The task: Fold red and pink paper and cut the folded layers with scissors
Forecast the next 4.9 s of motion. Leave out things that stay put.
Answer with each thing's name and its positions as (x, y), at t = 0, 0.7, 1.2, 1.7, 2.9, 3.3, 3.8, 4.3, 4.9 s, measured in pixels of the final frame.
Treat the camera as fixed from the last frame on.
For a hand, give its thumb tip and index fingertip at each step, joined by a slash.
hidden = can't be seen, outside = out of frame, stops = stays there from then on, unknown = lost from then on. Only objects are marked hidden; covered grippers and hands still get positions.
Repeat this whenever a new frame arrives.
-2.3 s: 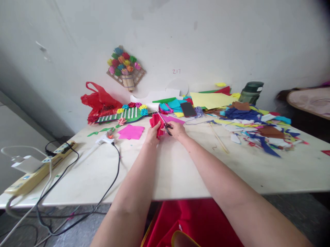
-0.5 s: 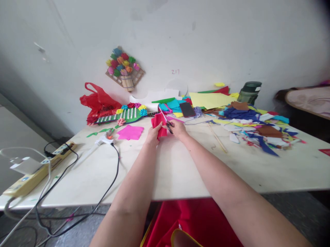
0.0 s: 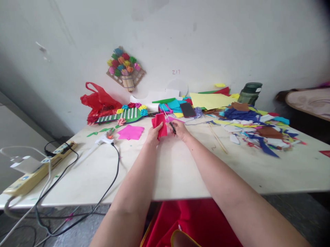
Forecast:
black-handled scissors: (171, 125) (176, 124) (177, 128) (176, 134) stops
red paper square: (160, 124) (156, 125) (158, 125) (161, 125) (165, 119) stops
left hand: (163, 122)/(163, 124) (158, 123)/(160, 122) (158, 124)/(159, 123) (162, 123)/(161, 123) (161, 123)/(159, 127) (160, 120)/(159, 126) (157, 121)/(159, 123) (156, 124)/(159, 124) (156, 124)/(157, 126)
right hand: (165, 123)/(169, 127) (174, 125)/(177, 125) (177, 130)/(181, 128) (167, 121)/(170, 130) (173, 119)/(177, 127) (175, 120)/(174, 124) (175, 119)/(174, 120) stops

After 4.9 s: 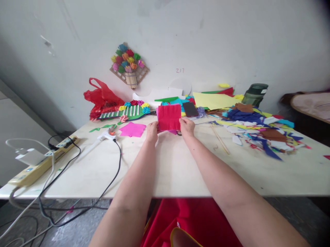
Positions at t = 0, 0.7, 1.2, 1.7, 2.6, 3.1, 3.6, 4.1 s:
black-handled scissors: (179, 133) (179, 133) (179, 133) (179, 133) (179, 133) (179, 133) (179, 125) (180, 127)
red paper square: (169, 117) (170, 119) (168, 120) (171, 119) (199, 116) (203, 122) stops
long pink paper strip: (173, 132) (173, 132) (173, 132) (173, 132) (173, 132) (173, 132) (173, 132) (172, 124)
pink paper square: hidden (156, 118) (139, 126) stops
left hand: (158, 122)/(159, 124) (152, 121)/(152, 124) (134, 125)/(136, 125) (131, 123)/(126, 121) (168, 128)/(168, 128) (164, 128)/(165, 128) (165, 127)/(165, 126) (167, 126)/(167, 125)
right hand: (180, 118)/(177, 119) (181, 119)/(179, 118) (179, 120)/(177, 119) (182, 119)/(179, 118) (204, 121)/(204, 119) (176, 126)/(180, 122) (178, 131)/(180, 127) (179, 132)/(178, 125)

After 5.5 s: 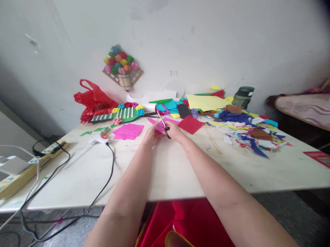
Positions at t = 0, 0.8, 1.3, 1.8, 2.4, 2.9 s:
black-handled scissors: (165, 127) (173, 124) (173, 124) (185, 120) (187, 120) (190, 118)
long pink paper strip: (160, 125) (157, 126) (158, 126) (162, 125) (165, 128) (168, 129)
left hand: (159, 121)/(163, 124) (151, 124)/(153, 121) (150, 123)/(153, 120) unknown
right hand: (162, 131)/(160, 126) (167, 126)/(170, 123) (171, 127)/(170, 123) (183, 121)/(185, 119) (185, 122)/(186, 120) (186, 123)/(189, 119)

